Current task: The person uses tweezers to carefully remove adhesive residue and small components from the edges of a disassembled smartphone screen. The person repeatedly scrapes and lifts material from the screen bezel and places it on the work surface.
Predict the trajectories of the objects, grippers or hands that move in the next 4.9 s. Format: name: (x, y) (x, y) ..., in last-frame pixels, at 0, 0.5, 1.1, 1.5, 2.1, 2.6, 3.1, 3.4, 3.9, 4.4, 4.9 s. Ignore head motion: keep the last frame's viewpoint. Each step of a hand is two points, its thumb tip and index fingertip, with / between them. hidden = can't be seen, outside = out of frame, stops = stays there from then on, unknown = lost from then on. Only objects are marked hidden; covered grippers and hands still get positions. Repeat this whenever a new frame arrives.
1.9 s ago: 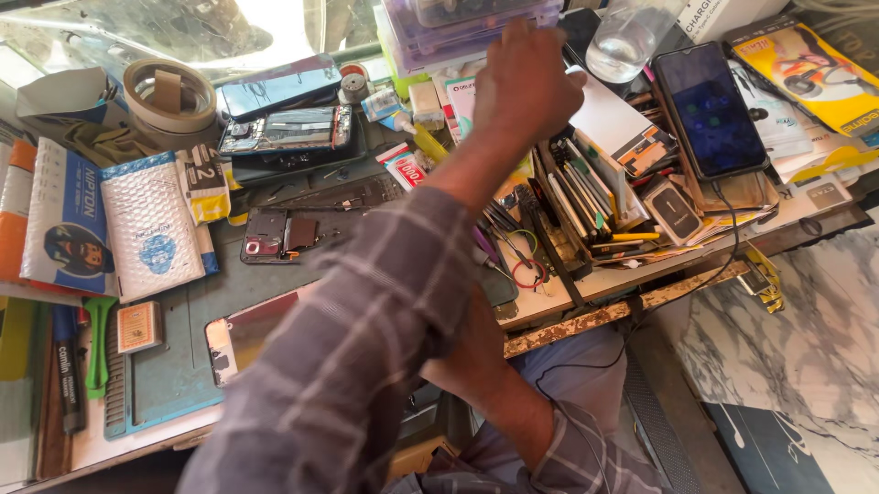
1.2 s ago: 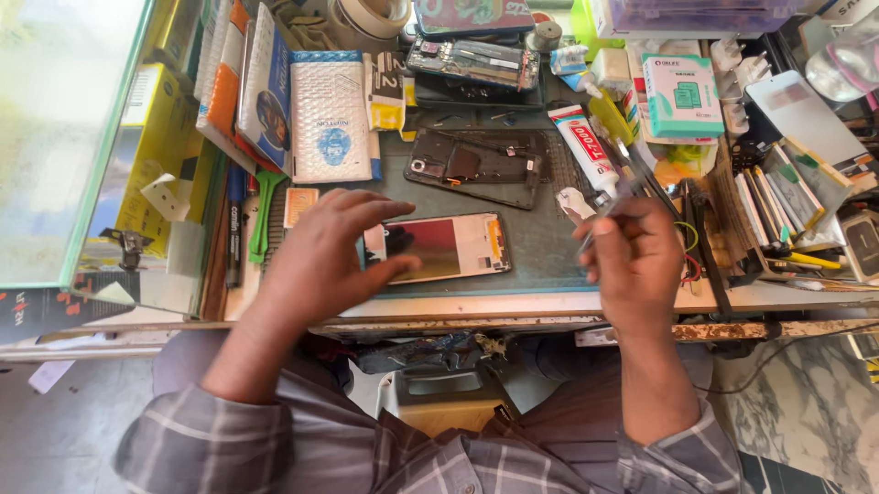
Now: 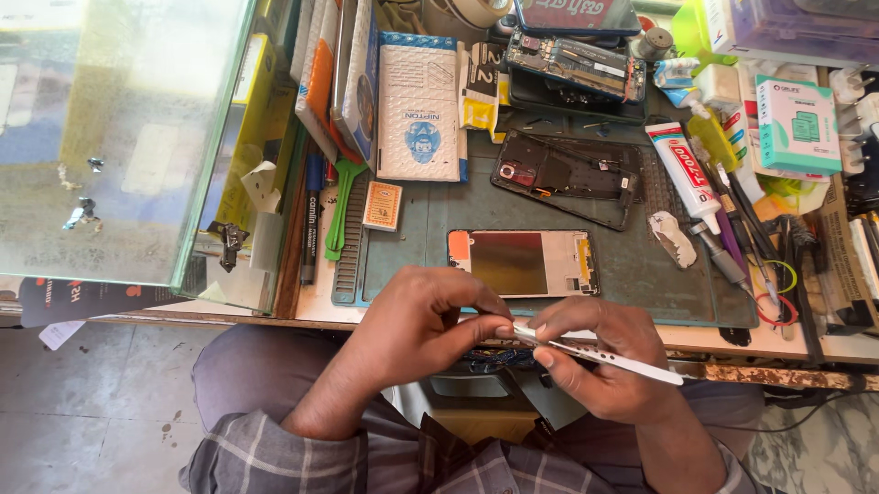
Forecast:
metal tweezers: (593, 353) (569, 276) (459, 214) (463, 217) (460, 214) (463, 221) (457, 217) (464, 219) (471, 217) (463, 205) (473, 201)
smartphone screen panel: (522, 263) (522, 263) (430, 255) stops
left hand: (502, 329)/(501, 314) (418, 287)/(385, 289) (414, 299)/(373, 251) (413, 296)/(382, 259) (413, 295)/(383, 263) (413, 295)/(386, 264) (413, 295)/(386, 264) (412, 293)/(384, 262) (411, 296)/(379, 262) (411, 295)/(382, 229) (412, 297)/(380, 226)
right hand: (543, 356)/(547, 334) (537, 273)/(540, 263) (413, 236)/(415, 222) (417, 236)/(422, 223) (412, 232)/(416, 223) (418, 238)/(425, 228) (412, 225)/(422, 216) (417, 222)/(430, 216) (427, 219)/(438, 219) (421, 220)/(433, 213) (429, 215)/(440, 209)

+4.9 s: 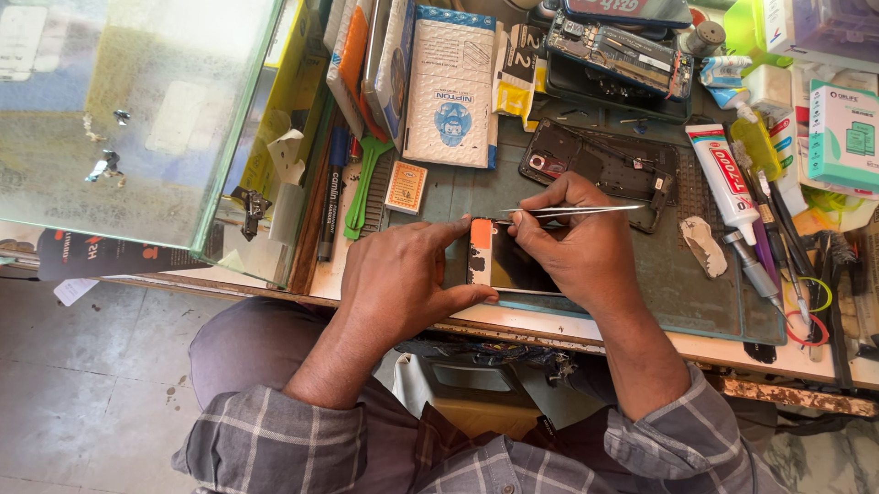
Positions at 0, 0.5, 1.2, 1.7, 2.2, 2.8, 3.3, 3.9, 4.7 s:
metal tweezers: (570, 210) (556, 217) (565, 210) (562, 208) (560, 203) (570, 205) (570, 209) (577, 215) (547, 215)
left hand: (492, 300)/(466, 219) (493, 298)/(468, 224) (494, 297)/(468, 220) (493, 298)/(467, 220) (493, 300)/(468, 222) (492, 299)/(466, 221) (496, 285)/(462, 215) (444, 240)/(449, 233) (464, 273)/(459, 240)
right hand: (518, 216)/(531, 213) (503, 223)/(515, 213) (513, 214)/(524, 207) (508, 213)/(524, 210) (506, 213)/(519, 207) (514, 212)/(530, 210) (513, 216)/(527, 206) (521, 214)/(533, 201) (496, 223)/(509, 215)

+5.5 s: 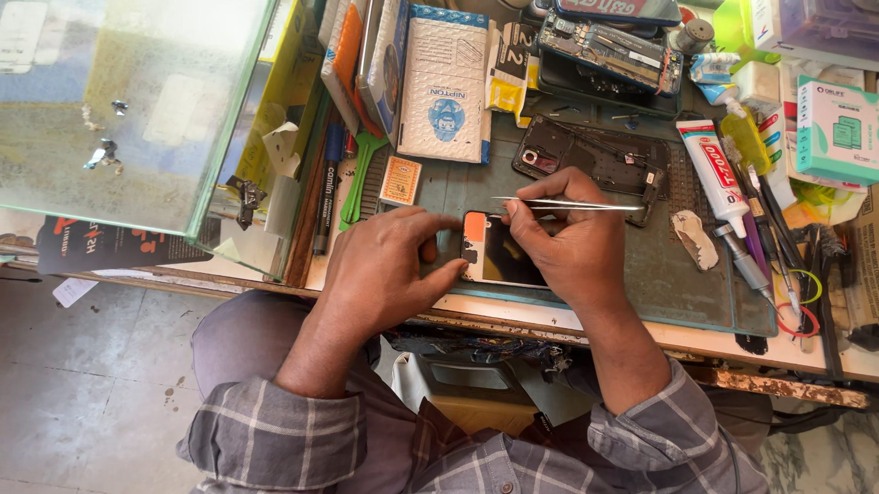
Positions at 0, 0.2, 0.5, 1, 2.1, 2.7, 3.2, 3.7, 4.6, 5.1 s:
metal tweezers: (569, 204) (558, 204) (559, 205) (559, 209) (561, 203) (582, 203) (616, 207) (517, 223) (674, 369) (716, 340)
left hand: (462, 267)/(454, 221) (475, 292)/(458, 203) (475, 290)/(459, 202) (476, 290)/(460, 207) (476, 288)/(463, 208) (477, 292)/(461, 206) (478, 293)/(461, 202) (480, 295)/(461, 209) (477, 292)/(465, 203) (481, 298)/(464, 201)
right hand: (513, 202)/(523, 199) (504, 207)/(516, 204) (502, 206)/(514, 203) (503, 209)/(516, 210) (504, 209)/(516, 203) (522, 203)/(538, 199) (554, 204)/(565, 188) (498, 217)/(500, 209) (630, 365)/(656, 358) (682, 320)/(662, 281)

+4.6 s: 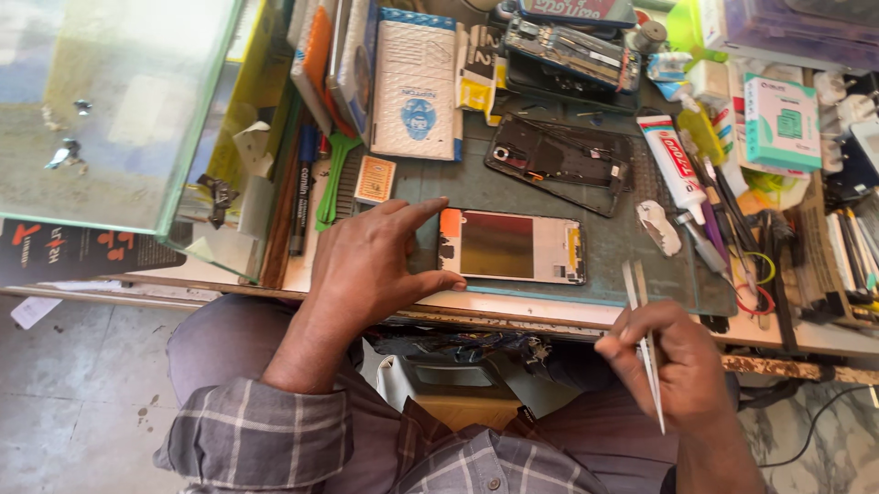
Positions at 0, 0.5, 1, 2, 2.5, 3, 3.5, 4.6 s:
metal tweezers: (646, 346) (681, 316) (659, 286) (652, 305) (645, 300) (638, 299) (634, 297) (617, 279)
left hand: (457, 282)/(442, 197) (462, 288)/(441, 195) (498, 285)/(475, 185) (516, 277)/(508, 202) (519, 280)/(510, 203) (519, 278)/(510, 206) (521, 278)/(510, 207) (516, 283)/(507, 209)
right hand: (605, 346)/(628, 337) (650, 300)/(631, 264) (625, 264)/(627, 239) (609, 278)/(613, 265) (608, 273)/(615, 259) (604, 271)/(609, 258) (599, 268)/(608, 256) (589, 249)/(598, 239)

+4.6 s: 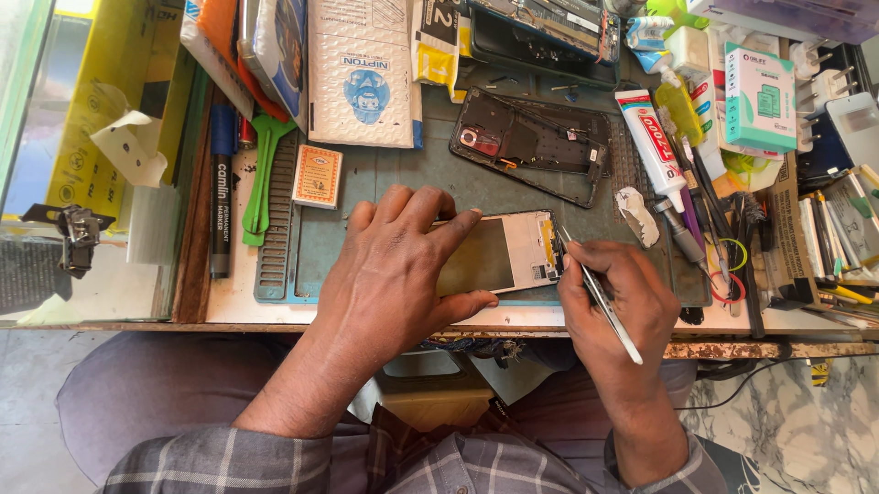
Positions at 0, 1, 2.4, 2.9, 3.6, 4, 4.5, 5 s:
metal tweezers: (600, 295) (611, 296) (641, 282) (643, 280) (594, 254) (619, 261) (665, 274) (632, 271)
right hand: (569, 258)/(579, 249) (571, 262)/(583, 252) (584, 264)/(586, 251) (587, 266)/(588, 257) (567, 229)/(576, 234) (594, 233)/(604, 233) (633, 245)/(634, 210) (588, 242)/(588, 228)

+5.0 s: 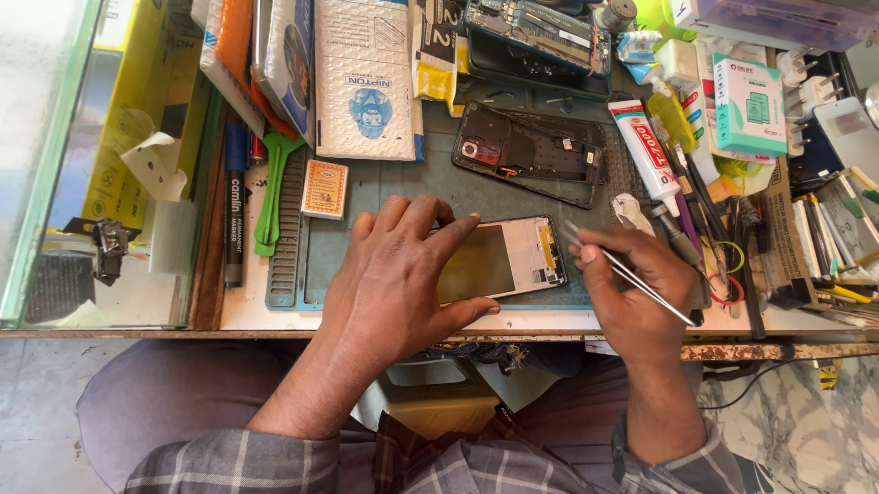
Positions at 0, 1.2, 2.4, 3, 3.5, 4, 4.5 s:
metal tweezers: (628, 274) (603, 271) (610, 268) (609, 265) (617, 276) (609, 260) (610, 255)
right hand: (585, 247)/(585, 234) (568, 242)/(571, 226) (569, 239)/(576, 225) (569, 239)/(574, 226) (567, 248)/(577, 238) (567, 231)/(575, 222) (564, 233)/(568, 216)

